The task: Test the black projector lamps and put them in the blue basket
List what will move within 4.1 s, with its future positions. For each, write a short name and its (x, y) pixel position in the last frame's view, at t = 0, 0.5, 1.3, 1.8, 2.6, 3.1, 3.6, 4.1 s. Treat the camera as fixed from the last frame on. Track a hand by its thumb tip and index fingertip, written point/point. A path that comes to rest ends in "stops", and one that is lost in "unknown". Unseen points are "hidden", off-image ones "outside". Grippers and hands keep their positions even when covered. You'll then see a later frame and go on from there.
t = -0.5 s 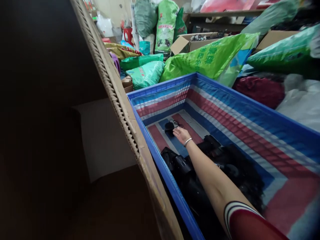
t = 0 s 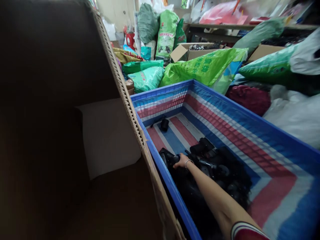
black projector lamp: (170, 159) (229, 195) hidden hidden hidden hidden hidden hidden
right hand: (175, 157)/(177, 155) (231, 211)/(222, 169) unknown

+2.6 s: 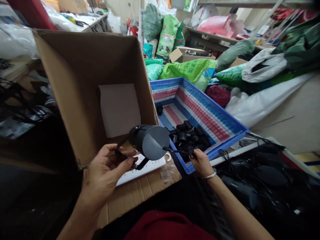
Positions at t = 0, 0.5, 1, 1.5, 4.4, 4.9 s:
black projector lamp: (150, 141) (108, 143) (128, 138) (132, 137) (164, 114) (154, 106)
left hand: (135, 157)/(122, 150) (99, 158)/(92, 151) (114, 152)/(106, 146) (118, 150)/(111, 145) unknown
right hand: (188, 154)/(189, 157) (153, 156)/(150, 160) (154, 159)/(150, 162) (154, 160)/(150, 160) (165, 116)/(165, 118) (166, 133)/(169, 130)

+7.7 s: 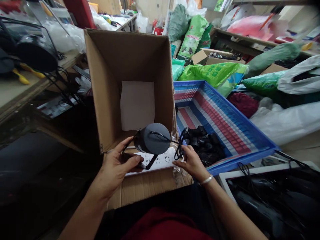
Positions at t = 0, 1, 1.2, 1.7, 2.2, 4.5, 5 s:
black projector lamp: (153, 139) (149, 136) (154, 135) (155, 137) (158, 137) hidden (174, 125)
left hand: (142, 154)/(133, 137) (138, 147)/(130, 132) (142, 144)/(136, 129) (143, 144)/(138, 130) (145, 147)/(142, 132) unknown
right hand: (176, 159)/(178, 149) (168, 156)/(165, 157) (168, 156)/(165, 156) (166, 158)/(164, 157) (173, 149)/(172, 148) unknown

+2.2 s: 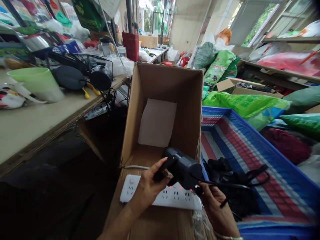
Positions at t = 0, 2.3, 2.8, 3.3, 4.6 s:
black projector lamp: (183, 169) hidden (192, 151) hidden hidden
black projector lamp: hidden hidden (200, 162) (225, 164) (200, 204)

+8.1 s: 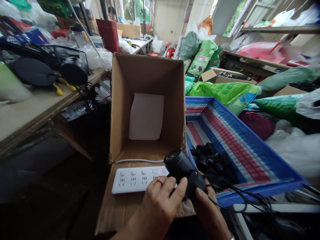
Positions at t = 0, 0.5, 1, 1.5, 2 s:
black projector lamp: (184, 173) (204, 203) (207, 176) (213, 178) (206, 176)
left hand: (176, 193)/(186, 180) (201, 223)/(199, 179) (198, 155)/(191, 155) (211, 192)/(214, 168) (202, 193)/(210, 177)

